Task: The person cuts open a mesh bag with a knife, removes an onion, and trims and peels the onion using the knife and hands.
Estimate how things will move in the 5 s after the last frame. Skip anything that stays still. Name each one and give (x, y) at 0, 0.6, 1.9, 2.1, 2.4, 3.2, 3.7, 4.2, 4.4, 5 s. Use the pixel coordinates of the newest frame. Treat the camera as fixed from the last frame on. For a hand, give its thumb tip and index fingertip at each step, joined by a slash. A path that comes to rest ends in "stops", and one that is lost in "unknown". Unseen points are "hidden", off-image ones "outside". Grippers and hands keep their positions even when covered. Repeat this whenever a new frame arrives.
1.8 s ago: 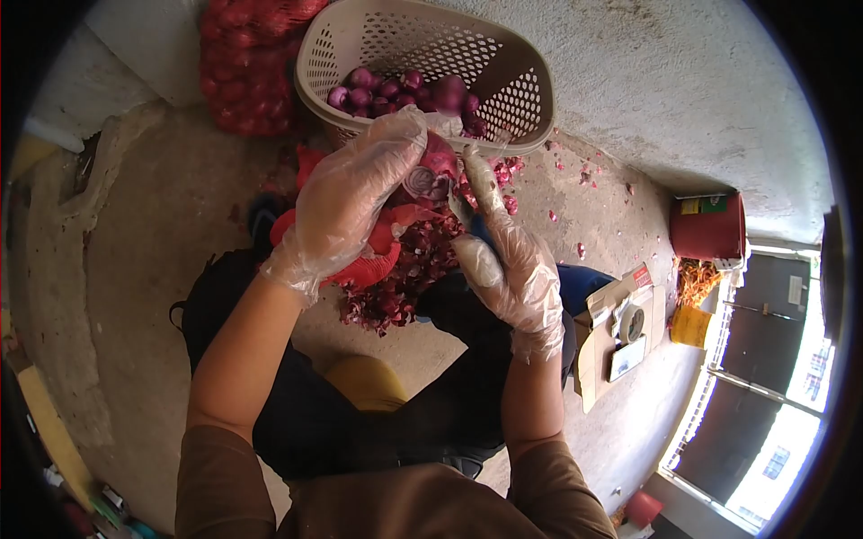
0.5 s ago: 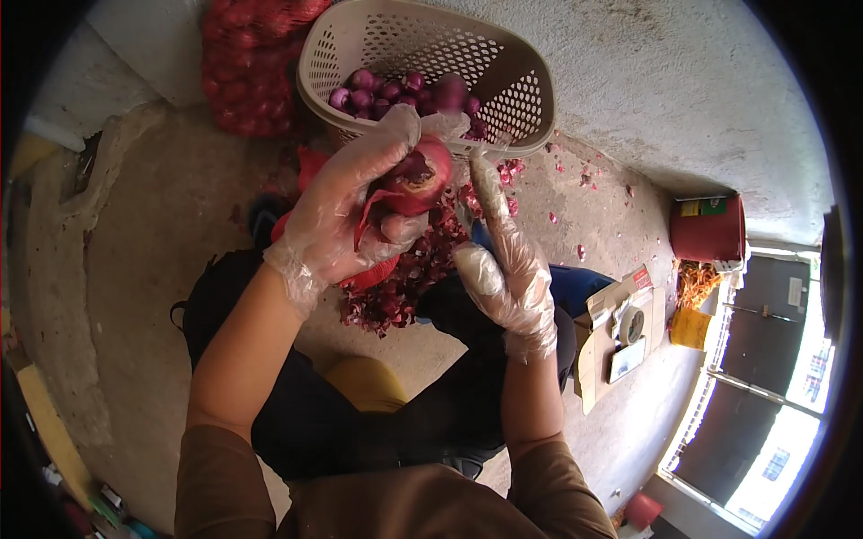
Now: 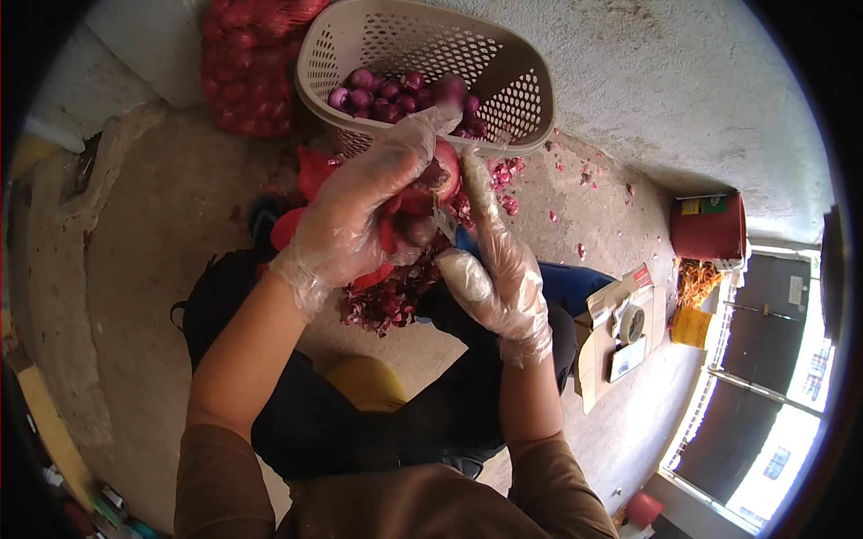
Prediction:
large red onion: (429, 177) (413, 191) (419, 192) (419, 193) (421, 198) (434, 205) (424, 190) (421, 190) (418, 197) (413, 195)
small blue-handled knife: (458, 234) (455, 245) (461, 227) (460, 221) (487, 222) (500, 202) (498, 218) (482, 242) stops
left hand: (414, 152)/(448, 139) (391, 129)/(421, 157) (395, 128)/(449, 175) (396, 131)/(443, 162) (391, 125)/(430, 155) (411, 128)/(450, 169) (393, 140)/(442, 141) (395, 130)/(439, 129) (389, 135)/(408, 126) (395, 122)/(446, 164)
right hand: (441, 257)/(475, 157) (453, 273)/(458, 178) (456, 252)/(456, 181) (460, 245)/(461, 176) (471, 244)/(484, 164) (492, 225)/(496, 159) (487, 237)/(506, 160) (468, 273)/(481, 181) (458, 279)/(473, 180) (461, 279)/(476, 180)

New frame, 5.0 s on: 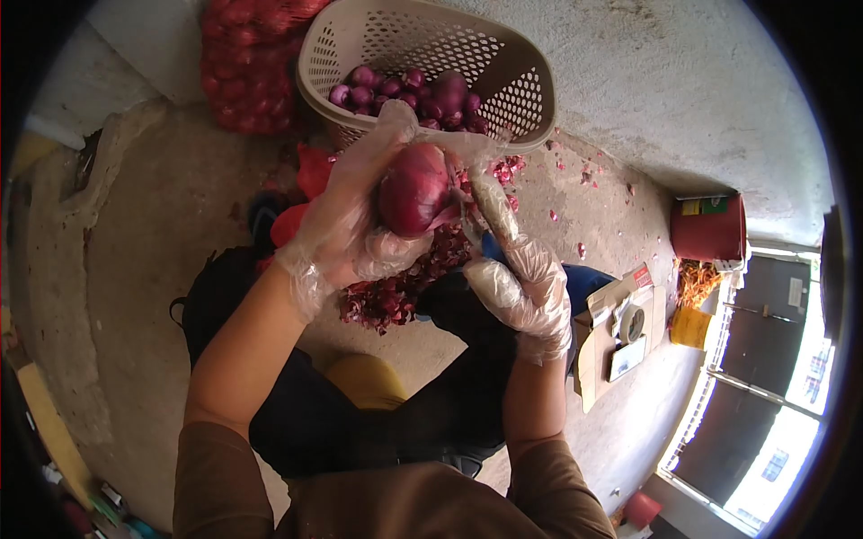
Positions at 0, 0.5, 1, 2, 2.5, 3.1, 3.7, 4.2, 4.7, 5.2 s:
large red onion: (414, 190) (409, 180) (414, 191) (422, 197) (424, 203) (421, 206) (425, 211) (423, 208) (427, 193) (435, 202)
small blue-handled knife: (483, 240) (472, 242) (465, 243) (469, 244) (463, 230) (463, 246) (471, 246) (458, 233) (501, 214) (493, 254)
left hand: (396, 117)/(447, 159) (389, 124)/(444, 150) (397, 129)/(446, 170) (401, 128)/(469, 176) (408, 135)/(467, 183) (413, 140)/(476, 184) (417, 145)/(472, 190) (415, 145)/(465, 190) (401, 128)/(452, 161) (428, 141)/(462, 156)
right hand: (461, 275)/(477, 176) (455, 269)/(474, 171) (447, 271)/(456, 187) (453, 275)/(459, 191) (459, 258)/(457, 189) (451, 273)/(447, 195) (455, 275)/(461, 189) (457, 265)/(453, 198) (489, 243)/(497, 169) (471, 276)/(485, 187)

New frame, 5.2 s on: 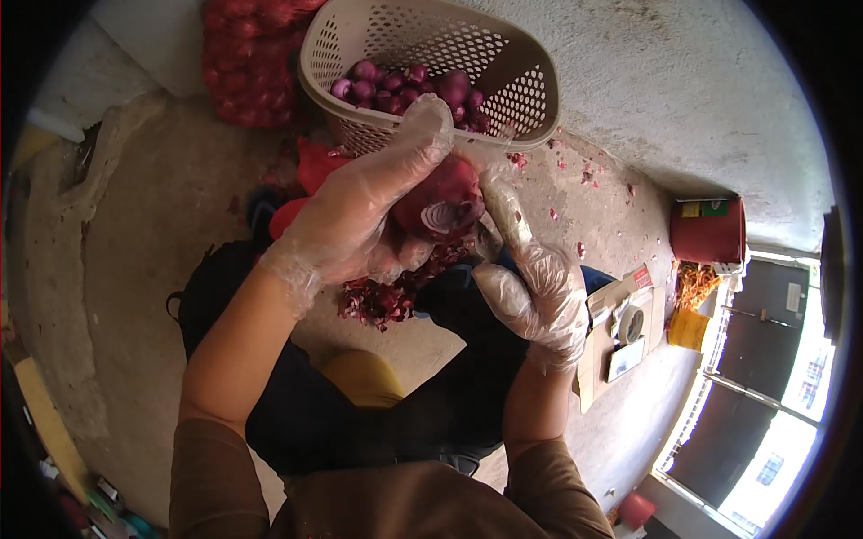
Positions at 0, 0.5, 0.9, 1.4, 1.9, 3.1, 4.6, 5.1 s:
large red onion: (440, 198) (437, 210) (433, 215) (437, 215) (438, 215) (433, 222) (439, 225) (432, 231)
small blue-handled knife: (498, 252) (488, 245) (473, 238) (506, 213) (489, 244) (498, 256) (493, 255) (480, 253)
left hand: (434, 134)/(467, 152) (423, 140)/(453, 162) (427, 150)/(453, 183) (424, 145)/(455, 180) (423, 147)/(452, 164) (428, 144)/(459, 196) (440, 165)/(462, 152) (441, 186)/(459, 171)
right hand: (474, 274)/(491, 183) (464, 267)/(474, 198) (471, 262)/(467, 207) (487, 239)/(495, 171) (467, 270)/(485, 175) (485, 266)/(487, 178) (476, 281)/(481, 191) (464, 280)/(464, 199)

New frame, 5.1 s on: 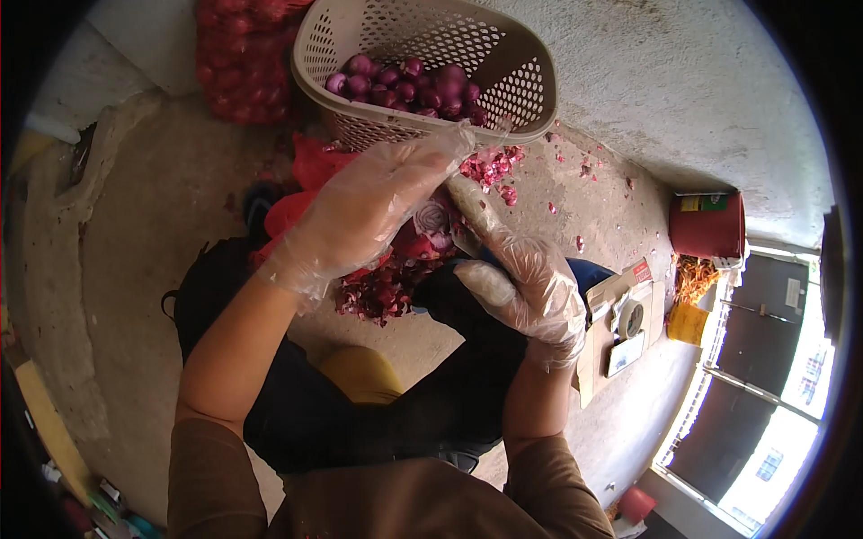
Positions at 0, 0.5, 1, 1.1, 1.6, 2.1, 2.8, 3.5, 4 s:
large red onion: (426, 225) (423, 225) (423, 225) (423, 225) (423, 222) (423, 219) (434, 204) (432, 216) (428, 221)
small blue-handled knife: (476, 248) (465, 247) (461, 242) (460, 241) (455, 231) (452, 222) (495, 195) (463, 224) (465, 239)
left hand: (436, 179)/(454, 164) (441, 159)/(437, 189) (440, 156)/(434, 194) (437, 160)/(434, 193) (440, 162)/(440, 187) (437, 160)/(431, 188) (431, 146)/(435, 180) (434, 152)/(423, 190) (426, 161)/(450, 162)
right hand: (460, 275)/(460, 192) (451, 277)/(450, 194) (448, 270)/(452, 188) (444, 268)/(451, 184) (437, 259)/(453, 171) (443, 247)/(451, 168) (470, 215)/(481, 151) (446, 252)/(460, 170) (448, 264)/(456, 179)

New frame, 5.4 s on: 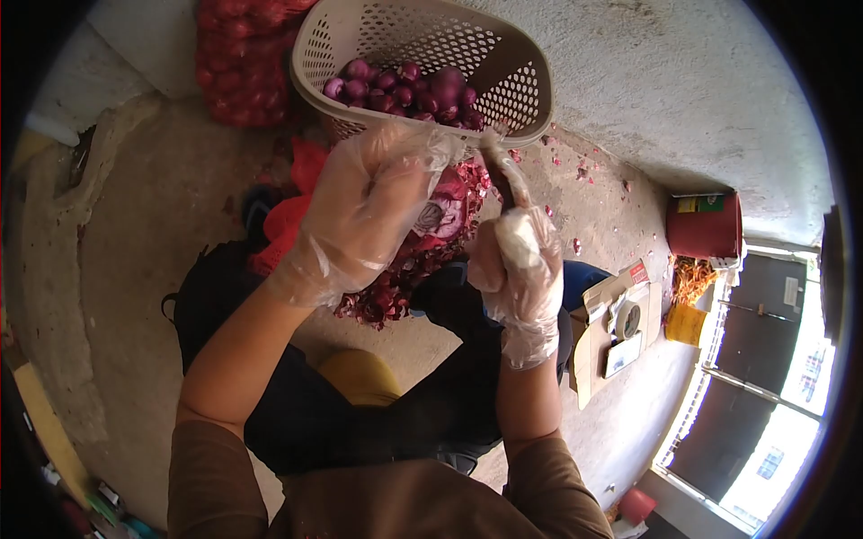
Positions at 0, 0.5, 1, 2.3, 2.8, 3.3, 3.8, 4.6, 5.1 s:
large red onion: (438, 209) (446, 193) (449, 210) (460, 196) (460, 209) (450, 201) (445, 192) (437, 183) (431, 183)
small blue-handled knife: (504, 193) (486, 239) (481, 232) (517, 235) (489, 218) (535, 195) (547, 180) (493, 247) (479, 240)
left hand: (428, 159)/(436, 168) (414, 146)/(454, 146) (434, 176)/(468, 164) (438, 175)/(465, 147) (437, 186)/(474, 158) (421, 175)/(454, 151) (394, 156)/(428, 133) (431, 166)/(447, 129) (430, 167)/(451, 147)
right hand: (490, 219)/(474, 155) (455, 257)/(492, 155) (451, 245)/(481, 159) (496, 229)/(528, 145) (471, 246)/(479, 168) (533, 234)/(516, 171) (535, 209)/(538, 154) (457, 266)/(504, 156) (450, 259)/(480, 159)

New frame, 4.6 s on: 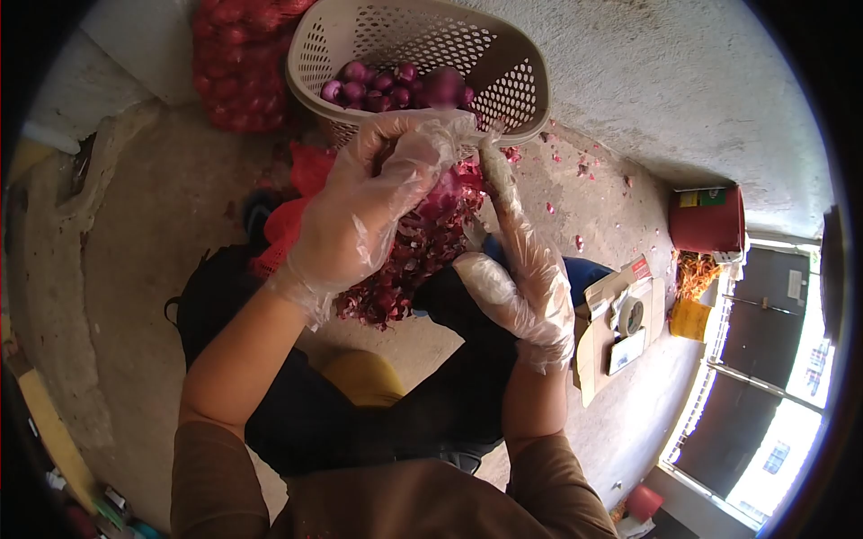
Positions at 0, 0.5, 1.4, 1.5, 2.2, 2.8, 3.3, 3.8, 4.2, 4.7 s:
large red onion: (429, 182) (424, 182) (426, 189) (426, 188) (419, 200) (405, 183) (424, 193) (428, 188) (430, 169) (422, 169)
small blue-handled knife: (487, 244) (473, 238) (469, 217) (468, 215) (472, 192) (500, 220) (465, 244) (478, 232) (490, 232) (472, 227)
left hand: (421, 165)/(438, 127) (422, 166)/(443, 145) (417, 161)/(435, 127) (413, 159)/(427, 126) (422, 162)/(436, 148) (372, 128)/(411, 137) (408, 167)/(445, 129) (433, 180)/(438, 117) (417, 175)/(420, 95) (427, 206)/(402, 113)
right hand: (451, 265)/(496, 152) (444, 257)/(472, 157) (446, 245)/(456, 172) (445, 246)/(450, 181) (475, 227)/(454, 171) (483, 258)/(484, 172) (437, 266)/(476, 149) (450, 248)/(475, 157) (459, 243)/(493, 151) (446, 232)/(490, 140)

